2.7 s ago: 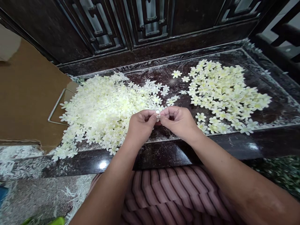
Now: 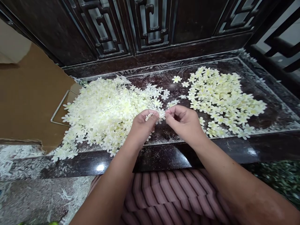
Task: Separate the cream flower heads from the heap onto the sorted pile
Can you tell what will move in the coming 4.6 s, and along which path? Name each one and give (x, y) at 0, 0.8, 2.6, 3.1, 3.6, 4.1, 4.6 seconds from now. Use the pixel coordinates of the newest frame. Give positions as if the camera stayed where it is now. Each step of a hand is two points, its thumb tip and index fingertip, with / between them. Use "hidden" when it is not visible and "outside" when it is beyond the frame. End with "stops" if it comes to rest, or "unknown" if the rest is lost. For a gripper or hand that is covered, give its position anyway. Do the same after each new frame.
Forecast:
cream flower head: (161, 115) (159, 118) (153, 114) (157, 116) (161, 114) (160, 115) (157, 117)
left hand: (163, 114)/(159, 117) (162, 116)/(152, 120) (141, 110)/(144, 111) (159, 117)/(160, 114) (162, 116)/(163, 115) (163, 117)/(161, 116) (161, 118)/(160, 117)
right hand: (165, 117)/(165, 119) (158, 117)/(162, 122) (155, 117)/(157, 114) (155, 121)/(159, 121) (160, 115)/(165, 118) (163, 118)/(162, 120) (160, 122)/(158, 123)

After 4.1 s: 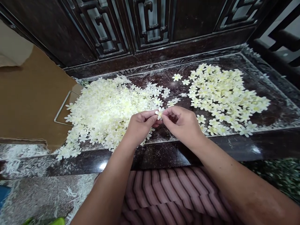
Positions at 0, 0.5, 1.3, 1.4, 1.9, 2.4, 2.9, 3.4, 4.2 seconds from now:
left hand: (163, 115)/(161, 114) (161, 117)/(160, 115) (159, 119)/(160, 116) (159, 119)/(160, 116) (159, 119)/(160, 117) (158, 120)/(159, 118) (164, 119)/(162, 117) (157, 117)/(155, 118) (157, 118)/(155, 119)
right hand: (163, 117)/(162, 118) (160, 121)/(158, 121) (160, 120)/(157, 122) (160, 121)/(158, 123) (159, 123)/(158, 124) (159, 122)/(158, 126) (160, 119)/(160, 120) (158, 119)/(157, 121) (154, 120)/(155, 124)

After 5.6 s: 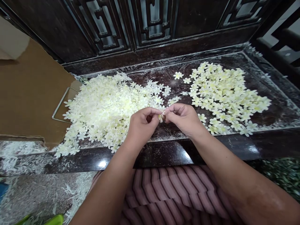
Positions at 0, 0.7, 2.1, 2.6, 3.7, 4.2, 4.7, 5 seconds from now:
cream flower head: (161, 117) (157, 113) (160, 113) (159, 112) (177, 99) (161, 112) (159, 115) (158, 115)
cream flower head: hidden hidden hidden hidden (148, 104) (158, 112) hidden hidden
left hand: (157, 116)/(162, 115) (155, 114)/(157, 106) (163, 113)/(159, 115) (160, 114)/(159, 116) (147, 109)/(146, 112) (163, 115)/(161, 115) (155, 117)/(158, 117) (155, 117)/(158, 118)
right hand: (165, 115)/(164, 116) (158, 113)/(159, 108) (163, 116)/(160, 116) (163, 117)/(159, 117) (178, 99)/(180, 105) (161, 111)/(164, 116) (156, 115)/(162, 117) (155, 116)/(162, 118)

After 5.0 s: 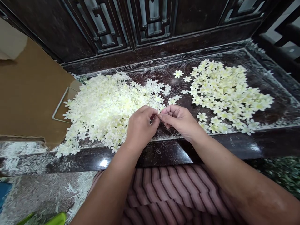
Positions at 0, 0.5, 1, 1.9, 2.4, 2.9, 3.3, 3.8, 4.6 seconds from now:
left hand: (155, 116)/(158, 117) (155, 117)/(158, 118) (155, 117)/(158, 118) (160, 116)/(165, 117) (162, 113)/(163, 117) (165, 117)/(162, 119) (165, 118)/(162, 120) (165, 120)/(162, 121) (165, 117)/(163, 119)
right hand: (155, 116)/(162, 117) (154, 116)/(162, 117) (155, 116)/(163, 117) (157, 114)/(168, 116) (156, 117)/(168, 117) (157, 121)/(166, 118) (157, 122)/(167, 119) (157, 124)/(167, 120) (160, 118)/(165, 115)

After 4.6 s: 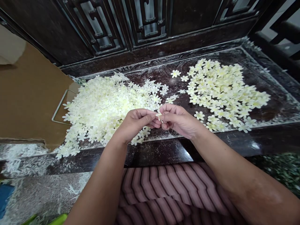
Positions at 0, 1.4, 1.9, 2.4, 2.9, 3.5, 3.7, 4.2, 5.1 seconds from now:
left hand: (161, 117)/(160, 119) (158, 112)/(156, 114) (159, 113)/(157, 114) (159, 113)/(154, 111) (161, 114)/(160, 116) (152, 114)/(152, 117) (157, 114)/(157, 117) (161, 112)/(158, 118) (159, 116)/(156, 119)
right hand: (156, 118)/(161, 114) (155, 116)/(160, 117) (158, 117)/(160, 117) (160, 117)/(161, 117) (160, 116)/(161, 116) (157, 114)/(158, 113) (157, 113)/(159, 113) (158, 116)/(157, 117) (157, 118)/(156, 120)

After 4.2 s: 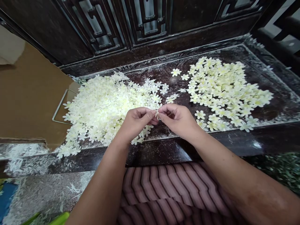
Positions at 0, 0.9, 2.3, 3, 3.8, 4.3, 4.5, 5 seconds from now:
left hand: (161, 111)/(158, 117) (159, 115)/(156, 118) (153, 118)/(153, 122) (150, 108)/(149, 105) (162, 112)/(160, 115) stops
right hand: (158, 115)/(157, 116) (157, 117)/(156, 119) (161, 116)/(162, 120) (163, 113)/(164, 117) (157, 114)/(159, 115) stops

